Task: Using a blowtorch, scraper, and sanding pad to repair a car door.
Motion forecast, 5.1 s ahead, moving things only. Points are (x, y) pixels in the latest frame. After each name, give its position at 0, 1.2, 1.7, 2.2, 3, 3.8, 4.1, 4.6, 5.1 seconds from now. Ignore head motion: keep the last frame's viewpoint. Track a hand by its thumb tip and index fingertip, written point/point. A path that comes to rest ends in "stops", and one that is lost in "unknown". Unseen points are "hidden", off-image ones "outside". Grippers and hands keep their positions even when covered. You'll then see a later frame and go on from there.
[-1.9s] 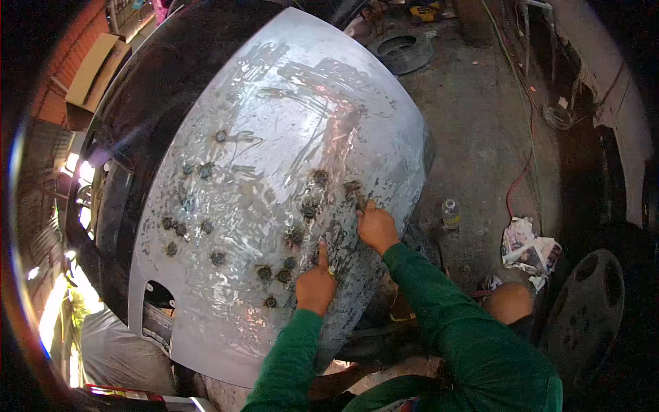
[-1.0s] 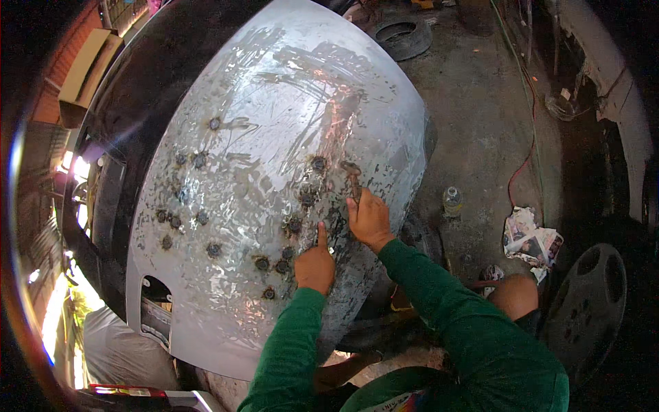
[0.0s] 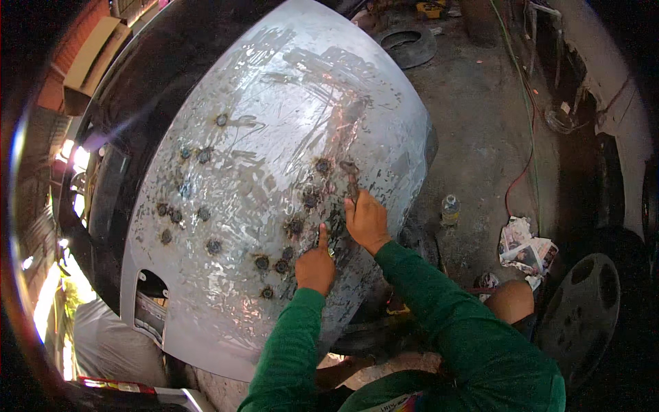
small metal hammer: (353, 183) (353, 180) (357, 170) (357, 155) (353, 204) (343, 279) (371, 300) (380, 287) (383, 278)
small yellow lighter: hidden (331, 254) (335, 248) (333, 243) (318, 254) (333, 332) (377, 329) (382, 318) (385, 307)
left hand: (324, 258)/(319, 224) (324, 259)/(319, 224) (329, 255)/(318, 220) (328, 248)/(319, 214) (309, 261)/(306, 231) (336, 339)/(323, 321) (378, 337)/(356, 303) (265, 285)/(230, 267) (238, 264)/(211, 245)
right hand: (344, 204)/(356, 199) (347, 199)/(358, 194) (352, 189)/(362, 184) (354, 172)/(365, 168) (346, 209)/(357, 204) (343, 298)/(346, 293) (379, 321)/(374, 311) (388, 306)/(385, 289) (393, 293)/(389, 286)

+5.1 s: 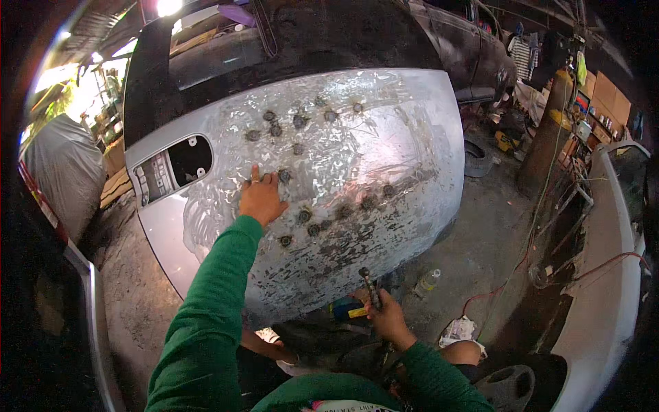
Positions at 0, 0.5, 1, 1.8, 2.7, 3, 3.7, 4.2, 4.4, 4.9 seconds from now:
small metal hammer: (372, 289) (367, 291) (363, 292) (364, 298) (367, 299) (373, 298) (362, 299) (368, 299) (367, 305) (356, 304)
left hand: (281, 203)/(272, 173) (279, 196)/(282, 174) (302, 205)/(303, 181) (324, 151)/(316, 121) (352, 98)/(350, 90) (367, 109)/(363, 101) (402, 161)/(399, 133) (408, 195)/(413, 169) (415, 201)/(421, 176) (423, 195)/(427, 169)
right hand: (371, 304)/(372, 298) (363, 308)/(370, 288) (362, 309)/(365, 294) (361, 312)/(369, 302) (365, 311)/(374, 311) (374, 308)/(381, 313) (363, 313)/(370, 301) (368, 314)/(375, 319) (366, 314)/(374, 321) (359, 315)/(364, 319)

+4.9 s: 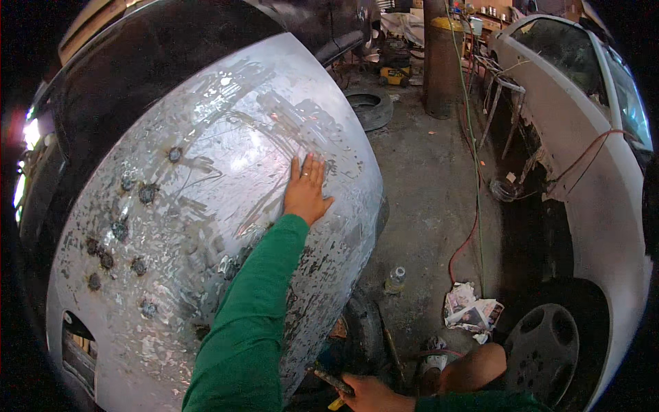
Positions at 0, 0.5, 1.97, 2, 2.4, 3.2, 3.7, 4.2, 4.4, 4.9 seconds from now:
small metal hammer: (333, 381) (319, 379) (321, 378) (322, 380) (340, 373) (349, 373) stops
small yellow lighter: (337, 404) (332, 404) (335, 402) (336, 401) (350, 394) (355, 397) stops
left hand: (333, 198)/(321, 163) (299, 257)/(285, 217) (215, 275)/(188, 236) (198, 282)/(167, 245) (155, 363)/(120, 363) (151, 290)/(113, 288) (242, 356)/(203, 349) (111, 236)/(80, 231) (136, 252)/(100, 248) (210, 314)/(169, 305)
right hand: (343, 391)/(351, 392) (333, 397)/(329, 378) (331, 396)/(334, 385) (334, 396)/(337, 385) (349, 391)/(343, 367) (355, 388)/(353, 374) (358, 388)/(358, 373) (360, 386)/(355, 370) (358, 388)/(355, 368) (361, 389)/(358, 373)

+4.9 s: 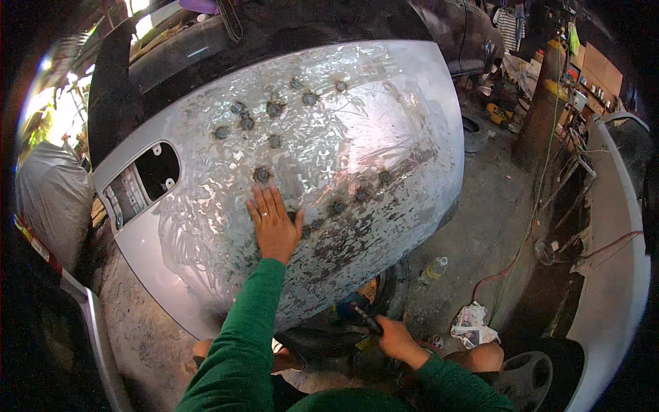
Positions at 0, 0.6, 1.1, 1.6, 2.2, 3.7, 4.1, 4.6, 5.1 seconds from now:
small metal hammer: (368, 319) (368, 317) (367, 318) (371, 317) (370, 319) (359, 321) (356, 320) (352, 316) (352, 316)
left hand: (300, 208)/(271, 185) (272, 131)/(241, 110) (291, 191)/(261, 165) (288, 212)/(258, 181) (294, 211)/(262, 181) (313, 155)/(287, 122) (328, 117)/(304, 86) (366, 104)/(347, 75) (394, 175)/(393, 142)
right hand: (372, 334)/(376, 320) (371, 332)/(373, 321) (370, 334)/(373, 318) (371, 331)/(375, 316) (376, 333)/(379, 324) (364, 335)/(364, 323) (363, 336)/(367, 319) (360, 331)/(365, 327) (358, 334)/(361, 318)

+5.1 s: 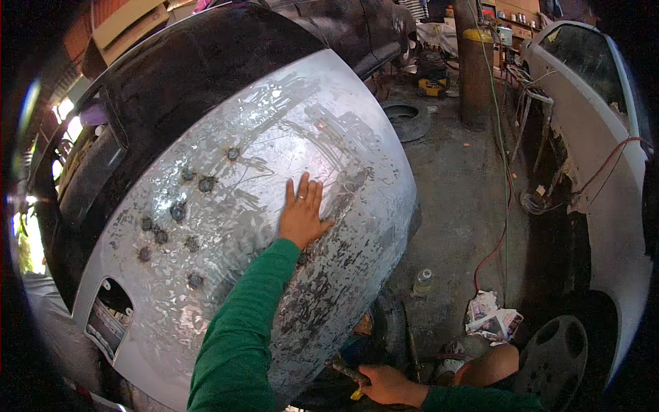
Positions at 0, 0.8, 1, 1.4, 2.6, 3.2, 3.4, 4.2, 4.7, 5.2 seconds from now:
small metal hammer: (348, 372) (350, 370) (349, 371) (351, 369) (355, 369) (351, 373) (353, 372) (334, 383) (337, 380) (336, 388)
left hand: (333, 216)/(319, 181) (227, 184)/(195, 163) (240, 208)/(208, 184) (262, 251)/(229, 227) (223, 150)/(188, 135) (267, 224)/(233, 202) (285, 254)/(255, 231) (350, 254)/(347, 218) (352, 263)/(344, 229) unknown
right hand: (359, 388)/(359, 369) (361, 385)/(360, 366) (360, 385)/(360, 368) (364, 382)/(363, 371) (366, 384)/(366, 366) (364, 386)/(362, 369) (364, 383)/(359, 369) (352, 398)/(343, 379) (356, 392)/(345, 377) (359, 400)/(349, 389)

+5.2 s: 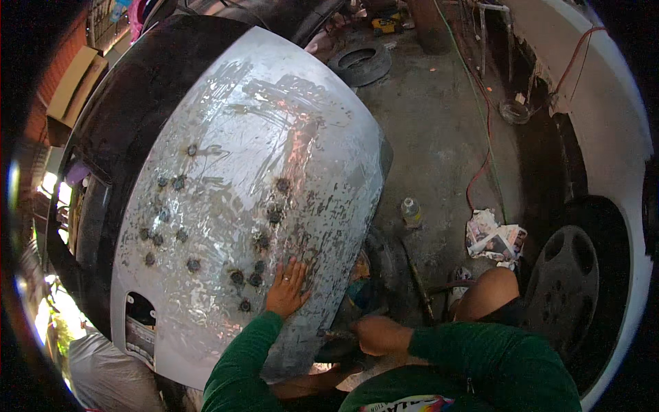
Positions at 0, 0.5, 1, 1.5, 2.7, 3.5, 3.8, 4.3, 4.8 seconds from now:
small metal hammer: (340, 334) (340, 345) (333, 349) (333, 343) (341, 329) (355, 321) (334, 342) (277, 392) (452, 269)
right hand: (364, 343)/(354, 333) (369, 354)/(358, 340) (360, 357)/(354, 346) (360, 356)/(353, 342) (365, 338)/(357, 328) (373, 330)/(375, 325) (383, 404)/(386, 393) (306, 397)/(285, 381) (455, 297)/(455, 281)

